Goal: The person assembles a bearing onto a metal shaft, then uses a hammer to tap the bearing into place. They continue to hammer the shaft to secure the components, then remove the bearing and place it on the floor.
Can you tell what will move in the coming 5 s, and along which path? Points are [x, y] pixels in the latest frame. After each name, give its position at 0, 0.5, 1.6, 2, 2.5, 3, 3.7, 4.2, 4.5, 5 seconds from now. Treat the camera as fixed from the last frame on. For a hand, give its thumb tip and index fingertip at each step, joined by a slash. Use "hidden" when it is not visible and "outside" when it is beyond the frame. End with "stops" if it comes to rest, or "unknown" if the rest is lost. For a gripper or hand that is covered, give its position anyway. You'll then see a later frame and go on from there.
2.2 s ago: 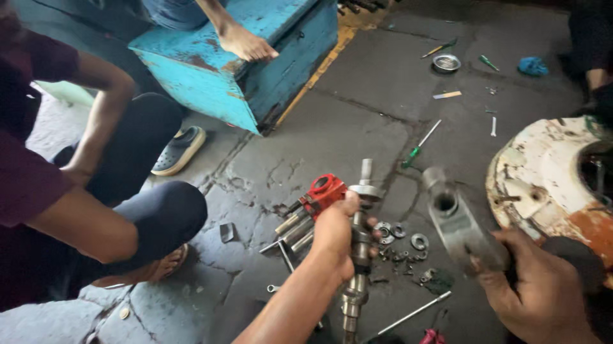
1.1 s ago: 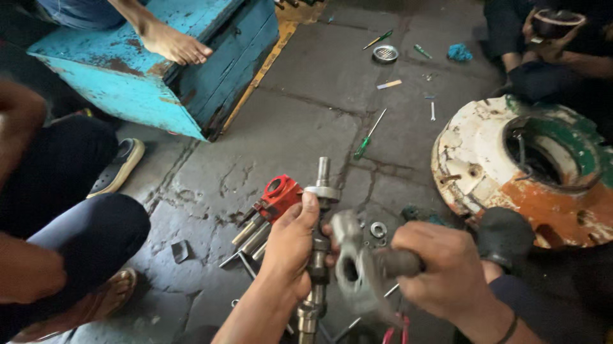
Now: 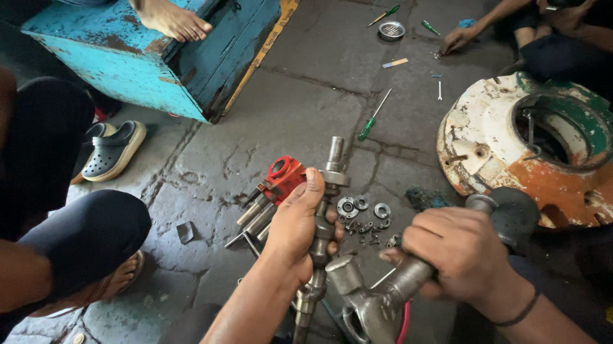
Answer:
steel claw hammer: [412, 272] [414, 263] [412, 246] [416, 248] [421, 248] [433, 234] [426, 247] [457, 313] [426, 271] [452, 315]
left hand: [312, 171]/[330, 191] [312, 176]/[333, 195] [315, 175]/[335, 191] [312, 168]/[330, 188] [320, 171]/[339, 187] [326, 178]/[341, 189] [330, 177]/[347, 190] [332, 177]/[344, 191] [311, 167]/[321, 182] [309, 163]/[322, 176]
right hand: [386, 261]/[427, 253] [392, 246]/[423, 240] [404, 238]/[424, 229] [401, 231]/[434, 233] [407, 233]/[434, 230] [414, 219]/[445, 223] [413, 230]/[437, 230] [388, 264]/[429, 272] [414, 240]/[440, 245] [395, 252]/[426, 263]

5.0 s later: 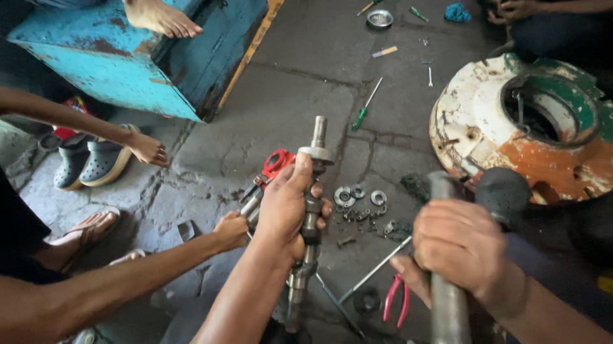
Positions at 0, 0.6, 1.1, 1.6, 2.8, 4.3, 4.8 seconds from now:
steel crankshaft with bearing: [308, 225] [302, 218] [306, 214] [297, 213] [322, 227] [306, 229] [301, 222]
steel claw hammer: [447, 291] [385, 235] [413, 262] [397, 235] [421, 208] [486, 298] [392, 194]
left hand: [302, 151]/[316, 164] [297, 145]/[310, 160] [301, 146]/[314, 163] [293, 142]/[309, 157] [317, 167]/[327, 174] [311, 158]/[323, 175] [298, 152]/[313, 169]
right hand: [390, 234]/[421, 243] [392, 224]/[407, 219] [388, 228]/[405, 226] [395, 220]/[411, 221] [417, 214]/[418, 210] [413, 232]/[444, 239] [400, 212]/[411, 207]

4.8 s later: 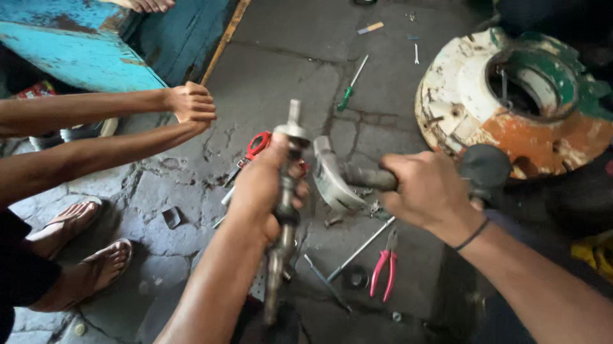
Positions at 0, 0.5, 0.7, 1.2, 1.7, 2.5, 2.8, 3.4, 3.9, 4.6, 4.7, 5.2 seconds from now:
steel crankshaft with bearing: [284, 210] [287, 216] [284, 211] [283, 217] [279, 206] [301, 191] [298, 187] [301, 203] [280, 182] [275, 112] [266, 111] [266, 125]
steel claw hammer: [375, 179] [423, 251] [379, 186] [436, 284] [375, 182] [476, 156] [451, 147] [416, 165] [411, 184] [404, 210] [408, 206] [389, 202]
left hand: [279, 138]/[295, 155] [285, 137]/[300, 152] [279, 138]/[294, 154] [283, 142]/[298, 152] [278, 134]/[293, 149] [338, 210]/[328, 176] [341, 196]/[327, 174] [334, 205]/[326, 177] [318, 193]/[329, 167] [275, 105]/[294, 135] [282, 105]/[289, 133] [292, 130]/[296, 143]
right hand: [384, 197]/[395, 192] [383, 198]/[411, 206] [380, 200]/[390, 189] [383, 217]/[409, 222] [373, 194]/[386, 191] [419, 177]/[437, 193] [408, 176]/[427, 189] [395, 152]/[381, 166] [382, 180]/[382, 186] [373, 228]/[374, 220] [379, 226]/[384, 221] [394, 213]/[387, 223]

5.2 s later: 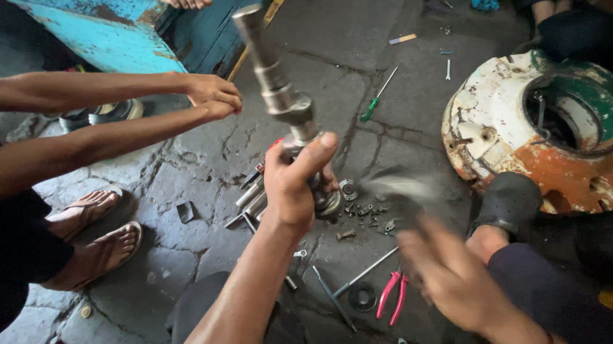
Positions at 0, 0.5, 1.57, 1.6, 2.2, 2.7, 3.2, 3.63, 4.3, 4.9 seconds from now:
steel crankshaft with bearing: [300, 132] [293, 133] [297, 135] [302, 134] [307, 149] [273, 145] [273, 131] [282, 155] [274, 149] [280, 149]
steel claw hammer: [414, 220] [388, 230] [546, 236] [545, 247] [377, 219] [437, 208] [514, 185] [467, 194] [423, 232] [529, 257]
left hand: [327, 140]/[328, 152] [328, 147]/[317, 155] [321, 143]/[316, 153] [324, 144]/[318, 153] [335, 157]/[321, 159] [256, 116]/[285, 150] [251, 127]/[283, 133] [275, 122]/[308, 142] [318, 139]/[310, 160] [326, 157]/[318, 171]
right hand: [419, 233]/[409, 241] [391, 235]/[388, 252] [493, 241]/[452, 226] [508, 246]/[454, 225] [385, 216]/[383, 235] [421, 205]/[423, 220] [491, 163]/[491, 172] [453, 191]/[452, 197] [412, 228]/[408, 246] [533, 275]/[471, 253]

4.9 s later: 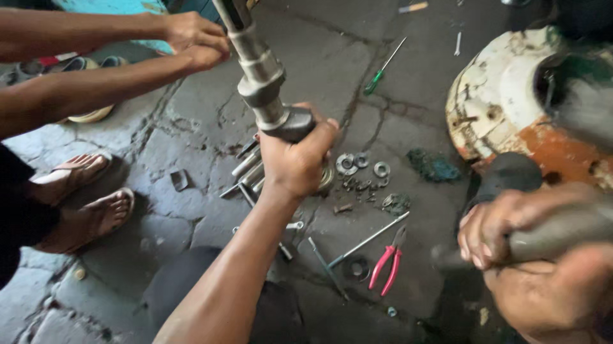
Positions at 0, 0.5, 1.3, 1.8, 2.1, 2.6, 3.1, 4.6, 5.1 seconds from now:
steel crankshaft with bearing: [280, 119] [276, 119] [290, 121] [283, 124] [263, 118] [329, 110] [268, 113] [283, 123] [288, 118]
steel claw hammer: [551, 234] [455, 205] [506, 224] [413, 208] [462, 173] [427, 182] [403, 189] [475, 189] [499, 189]
left hand: [329, 128]/[321, 144] [325, 122]/[316, 137] [337, 129]/[327, 142] [337, 134]/[328, 143] [291, 124]/[303, 130] [363, 129]/[355, 132] [316, 123]/[306, 132] [329, 131]/[321, 140] [330, 132]/[323, 142]
right hand: [556, 253]/[485, 230] [446, 232]/[434, 218] [440, 228]/[437, 213] [397, 221]/[409, 209] [414, 185]/[417, 191] [336, 167]/[343, 172] [392, 202]/[398, 202] [462, 208]/[432, 212] [461, 213]/[430, 202]

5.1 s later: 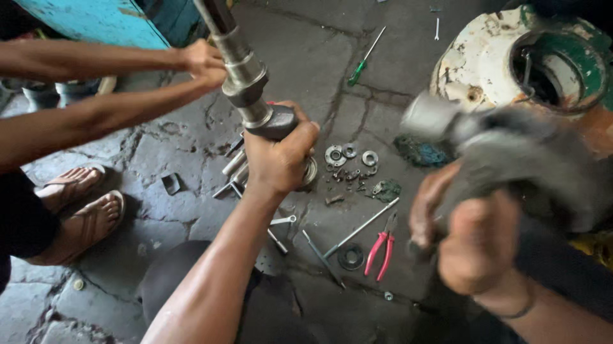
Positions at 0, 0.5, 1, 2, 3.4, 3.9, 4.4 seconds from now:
steel crankshaft with bearing: [265, 117] [255, 113] [268, 110] [264, 102] [251, 66] [288, 100] [260, 95]
steel claw hammer: [479, 177] [408, 175] [388, 195] [413, 190] [406, 208] [421, 176] [455, 186]
left hand: [310, 129]/[303, 139] [290, 113]/[295, 121] [320, 104]/[315, 103] [304, 85]/[286, 105] [260, 97]/[254, 61] [317, 86]/[307, 107] [272, 65]/[269, 103]
right hand: [443, 204]/[413, 194] [386, 168]/[381, 175] [364, 191]/[367, 185] [391, 183]/[379, 194] [383, 186]/[382, 200] [425, 178]/[393, 195] [425, 180]/[388, 191]

